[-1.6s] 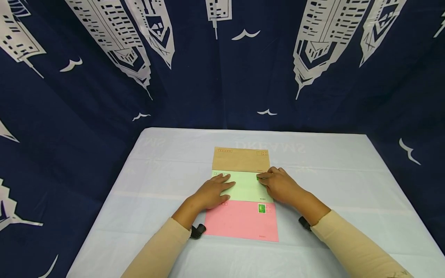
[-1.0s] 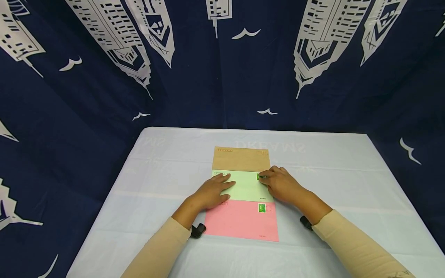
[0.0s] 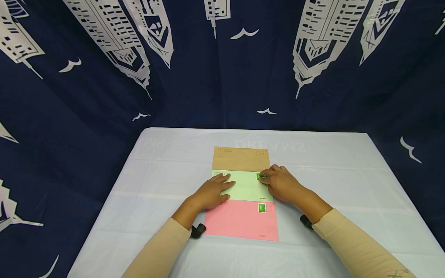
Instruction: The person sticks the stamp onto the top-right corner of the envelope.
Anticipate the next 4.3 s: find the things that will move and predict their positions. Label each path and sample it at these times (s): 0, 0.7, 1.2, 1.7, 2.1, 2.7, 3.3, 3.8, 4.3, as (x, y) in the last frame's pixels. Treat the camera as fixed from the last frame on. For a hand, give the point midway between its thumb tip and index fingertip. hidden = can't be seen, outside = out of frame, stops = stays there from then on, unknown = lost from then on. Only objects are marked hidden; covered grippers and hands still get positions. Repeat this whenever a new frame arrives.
right hand: (268, 181) (266, 178) (264, 178) (264, 179) (264, 178) (264, 178) (263, 176) (266, 171) (274, 168)

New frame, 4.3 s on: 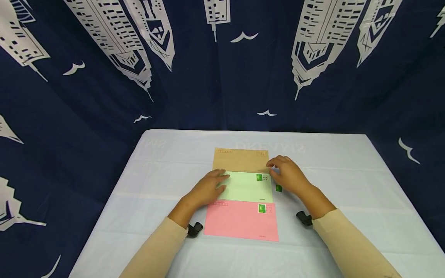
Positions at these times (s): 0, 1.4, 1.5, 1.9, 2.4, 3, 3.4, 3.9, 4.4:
left hand: (233, 181) (232, 163) stops
right hand: (273, 168) (283, 176) (283, 177) (287, 182) (285, 187) (285, 189) (286, 187) (288, 184) (289, 178)

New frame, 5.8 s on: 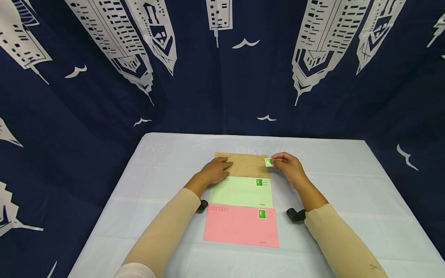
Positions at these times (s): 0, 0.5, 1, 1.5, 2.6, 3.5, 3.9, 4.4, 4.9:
green postage stamp: (269, 162) (267, 162) (266, 162) (263, 160) (260, 158) stops
right hand: (276, 158) (274, 159) (273, 158) (270, 156) (267, 156) (267, 156) (268, 156) (269, 155) (265, 162)

